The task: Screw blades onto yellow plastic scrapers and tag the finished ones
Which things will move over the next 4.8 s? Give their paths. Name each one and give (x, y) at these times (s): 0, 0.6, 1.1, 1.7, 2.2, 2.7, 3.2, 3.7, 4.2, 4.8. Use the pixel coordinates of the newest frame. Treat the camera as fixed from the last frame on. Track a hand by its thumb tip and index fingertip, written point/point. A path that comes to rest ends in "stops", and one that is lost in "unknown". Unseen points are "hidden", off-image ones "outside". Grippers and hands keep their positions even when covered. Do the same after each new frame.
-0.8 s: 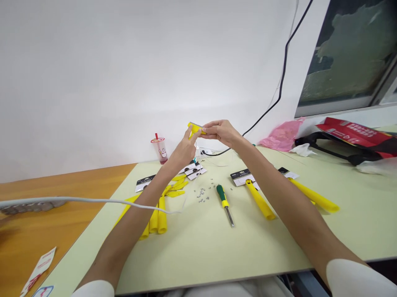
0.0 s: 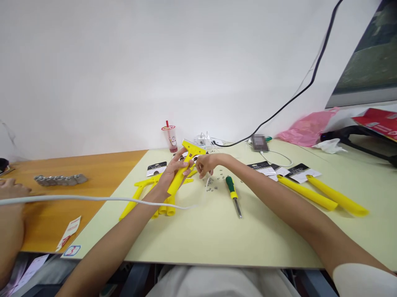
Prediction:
yellow plastic scraper with blade: (183, 167) (186, 172) (183, 169) (181, 170) (183, 171) (181, 169) (180, 170) (182, 170) (192, 176) (194, 178)
left hand: (188, 164)/(186, 144) (191, 169)/(192, 150) (186, 166)/(186, 147) (184, 166)/(185, 147) (185, 168)/(188, 148) (182, 166)/(184, 146) (181, 167)/(184, 147) (184, 168)/(186, 148) (195, 174)/(197, 156) (198, 176)/(200, 157)
right hand: (200, 185)/(202, 175) (206, 190)/(206, 180) (207, 194)/(205, 188) (204, 188)/(204, 184) (205, 146)/(208, 146) (209, 155)/(214, 152) (205, 151)/(210, 148) (206, 147)/(211, 145) (201, 146)/(205, 140) (199, 159)/(207, 156)

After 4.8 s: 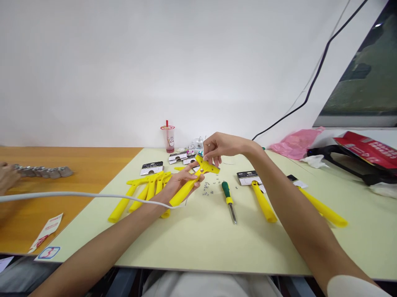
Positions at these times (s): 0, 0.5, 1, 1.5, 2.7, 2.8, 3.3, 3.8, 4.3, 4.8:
left hand: (198, 178)/(199, 159) (200, 181)/(203, 163) (202, 184)/(202, 168) (199, 180)/(201, 162) (193, 176)/(191, 159) (193, 176)/(192, 159) (193, 177)/(192, 159) (193, 178)/(193, 160) (194, 180)/(194, 162) (195, 182)/(197, 164)
right hand: (201, 162)/(208, 159) (202, 173)/(209, 166) (203, 176)/(211, 170) (200, 169)/(210, 164) (210, 167)/(208, 167) (209, 170)/(208, 167) (210, 171)/(209, 166) (209, 173)/(211, 165) (197, 165)/(198, 163) (199, 169)/(203, 164)

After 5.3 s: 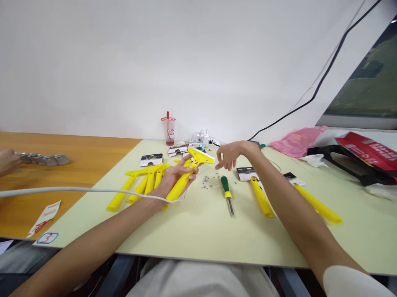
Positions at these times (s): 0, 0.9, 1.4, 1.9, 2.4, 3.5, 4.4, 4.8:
green and yellow screwdriver: (228, 195) (227, 181) (211, 141) (210, 144) stops
right hand: (216, 174)/(222, 165) (226, 168)/(231, 167) (222, 131)/(222, 127) (218, 134)/(218, 129) (219, 133)/(219, 129) (208, 133)/(214, 129) (210, 142)/(213, 133) (213, 142)/(210, 137)

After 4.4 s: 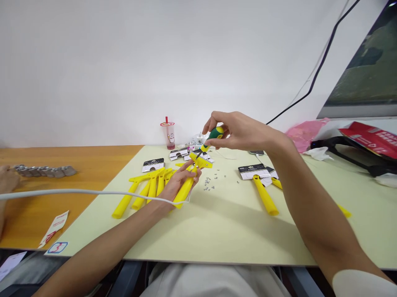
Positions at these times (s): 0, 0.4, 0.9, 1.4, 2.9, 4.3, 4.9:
right hand: (206, 145)/(209, 136) (209, 145)/(206, 140) (205, 141)/(209, 138) (204, 143)/(209, 139) (202, 152)/(201, 147) (197, 146)/(191, 139) (194, 144)/(192, 139)

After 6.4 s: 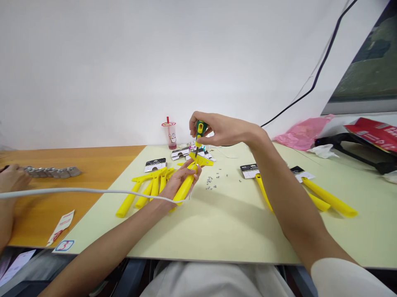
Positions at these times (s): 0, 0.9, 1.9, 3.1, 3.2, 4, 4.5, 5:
right hand: (196, 144)/(195, 133) (195, 141)/(195, 132) (195, 140)/(195, 131) (197, 144)/(198, 136) (196, 144)/(199, 135) (197, 147)/(199, 141) (196, 148)/(203, 139) (197, 140)/(201, 133)

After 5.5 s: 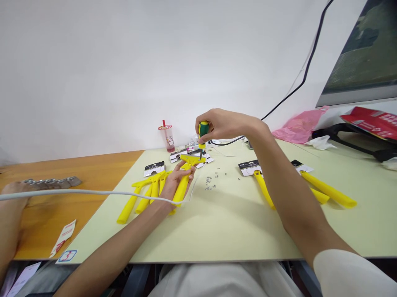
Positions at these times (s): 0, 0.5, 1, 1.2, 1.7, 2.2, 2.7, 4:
right hand: (198, 144)/(203, 137) (197, 144)/(203, 136) (196, 143)/(201, 135) (197, 144)/(202, 137) (198, 145)/(201, 141) (195, 145)/(201, 137) (193, 146)/(195, 139) (195, 149)/(205, 142)

